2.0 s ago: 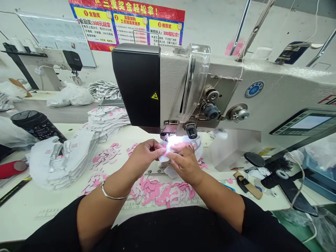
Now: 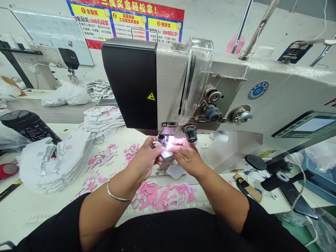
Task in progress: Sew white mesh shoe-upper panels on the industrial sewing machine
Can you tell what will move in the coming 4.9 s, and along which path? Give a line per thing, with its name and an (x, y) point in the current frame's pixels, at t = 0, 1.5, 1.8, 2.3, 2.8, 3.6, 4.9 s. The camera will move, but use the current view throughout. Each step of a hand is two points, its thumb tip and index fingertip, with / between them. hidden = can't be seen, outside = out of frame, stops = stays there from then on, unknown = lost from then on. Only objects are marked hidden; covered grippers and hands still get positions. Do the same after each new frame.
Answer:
white mesh shoe-upper panel: (176, 160) (183, 159) (184, 159) (184, 160) (177, 149) (183, 147) (179, 152)
curved pink trim piece: hidden hidden hidden hidden hidden (171, 187) (165, 154)
left hand: (167, 146)/(162, 142) (166, 137)/(165, 141) (160, 137)/(159, 142) (164, 169)/(159, 171) (167, 148)/(162, 147) (168, 190)/(168, 189) (165, 149)/(159, 152)
right hand: (173, 152)/(168, 151) (173, 155)/(167, 148) (174, 155)/(168, 148) (174, 154)/(169, 148) (190, 166)/(181, 162) (177, 185)/(176, 185) (176, 163)/(172, 153)

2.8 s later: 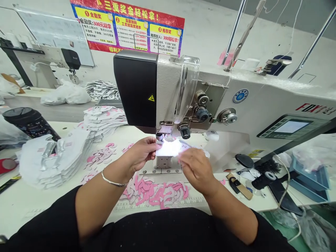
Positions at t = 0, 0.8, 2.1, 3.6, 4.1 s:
curved pink trim piece: hidden (167, 185) (162, 151) (164, 151) (165, 147)
left hand: (164, 146)/(159, 146) (164, 187)/(164, 186) (162, 147)/(157, 150) (164, 147)/(158, 143) (166, 145)/(162, 143)
right hand: (184, 162)/(176, 159) (173, 183)/(172, 183) (172, 160)/(168, 151) (176, 160)/(166, 155) (177, 155)/(168, 152)

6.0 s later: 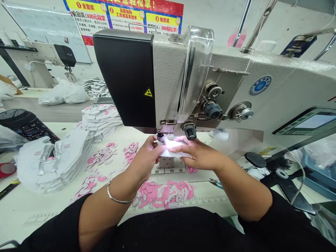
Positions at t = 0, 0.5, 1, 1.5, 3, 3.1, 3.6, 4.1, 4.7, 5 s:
white mesh shoe-upper panel: (174, 148) (175, 149) (175, 150) (174, 149) (172, 154) (172, 154) (176, 161) (179, 157) stops
curved pink trim piece: (167, 146) (168, 145) hidden hidden (156, 160) (157, 163) (164, 182) (162, 174) stops
left hand: (167, 146)/(164, 142) (169, 146)/(165, 141) (168, 145)/(165, 142) (167, 145)/(166, 142) (152, 158)/(157, 157) (146, 147)/(154, 150) (152, 148)/(147, 151) (140, 151)/(139, 155) (116, 172)/(119, 169) (115, 170)/(119, 167)
right hand: (183, 159)/(169, 151) (184, 160)/(169, 149) (180, 164)/(167, 148) (177, 163)/(166, 148) (178, 162)/(168, 163) (178, 165)/(169, 167) (191, 176)/(181, 175) (210, 191)/(203, 184) (215, 197)/(211, 190) (215, 197)/(211, 191)

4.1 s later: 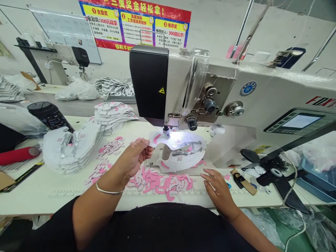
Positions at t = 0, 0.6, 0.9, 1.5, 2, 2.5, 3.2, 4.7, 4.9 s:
white mesh shoe-upper panel: (181, 150) (182, 151) (182, 151) (182, 151) (182, 151) (182, 151) (182, 151) (179, 143) (178, 143)
small pink applique piece: hidden hidden hidden hidden hidden (116, 146) (161, 174) (171, 144) (171, 144)
left hand: (148, 141)/(147, 145) (124, 162)/(126, 159) (124, 159)/(126, 157) (113, 149)/(115, 147) (116, 151)/(115, 151) (115, 150)/(116, 150) (163, 175)/(166, 167) (171, 140)/(165, 142) (170, 140)/(165, 142)
right hand: (207, 182)/(201, 176) (212, 189)/(209, 184) (212, 190)/(209, 185) (211, 191)/(209, 186) (211, 191)/(208, 186) (210, 190)/(207, 186) (159, 179)/(159, 175) (179, 150)/(173, 146) (179, 150)/(171, 146)

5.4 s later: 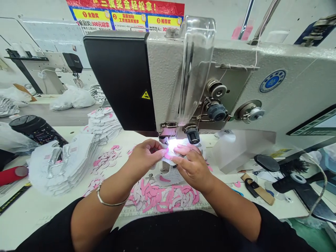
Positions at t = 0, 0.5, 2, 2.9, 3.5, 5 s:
white mesh shoe-upper panel: (177, 152) (176, 159) (177, 159) (178, 162) (174, 165) (170, 166)
curved pink trim piece: hidden (179, 182) (179, 178) (160, 172) (155, 176) hidden
small pink applique piece: (167, 154) (171, 148) (171, 147) hidden hidden hidden
left hand: (168, 150)/(162, 153) (170, 148)/(166, 143) (168, 148)/(163, 144) (166, 148)/(163, 157) (170, 149)/(172, 145) (168, 146)/(165, 146)
right hand: (180, 160)/(170, 160) (181, 153)/(175, 154) (183, 150)/(174, 151) (178, 157)/(170, 150) (187, 154)/(170, 151) (178, 157)/(172, 148)

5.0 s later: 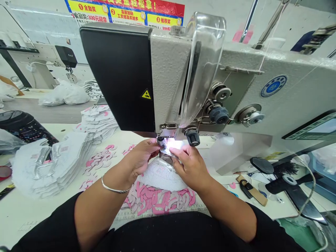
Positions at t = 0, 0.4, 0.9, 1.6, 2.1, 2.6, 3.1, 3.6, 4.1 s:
white mesh shoe-upper panel: (168, 168) (169, 168) (168, 158) (170, 153) (170, 153) (170, 153) (167, 157) (166, 160) (167, 159)
small pink applique piece: hidden hidden hidden (128, 160) (145, 194) (162, 158) (164, 156) stops
left hand: (166, 148)/(163, 147) (156, 159)/(155, 160) (164, 151)/(160, 152) (131, 167)/(127, 165) (139, 194)/(133, 196) (160, 154)/(155, 158) (164, 151)/(160, 152) stops
right hand: (176, 158)/(170, 149) (175, 157)/(170, 147) (187, 160)/(180, 154) (190, 177)/(184, 178) (160, 200)/(162, 194) (173, 161)/(172, 158) (177, 160)/(171, 157) (177, 163)/(168, 161) (177, 161)/(168, 161)

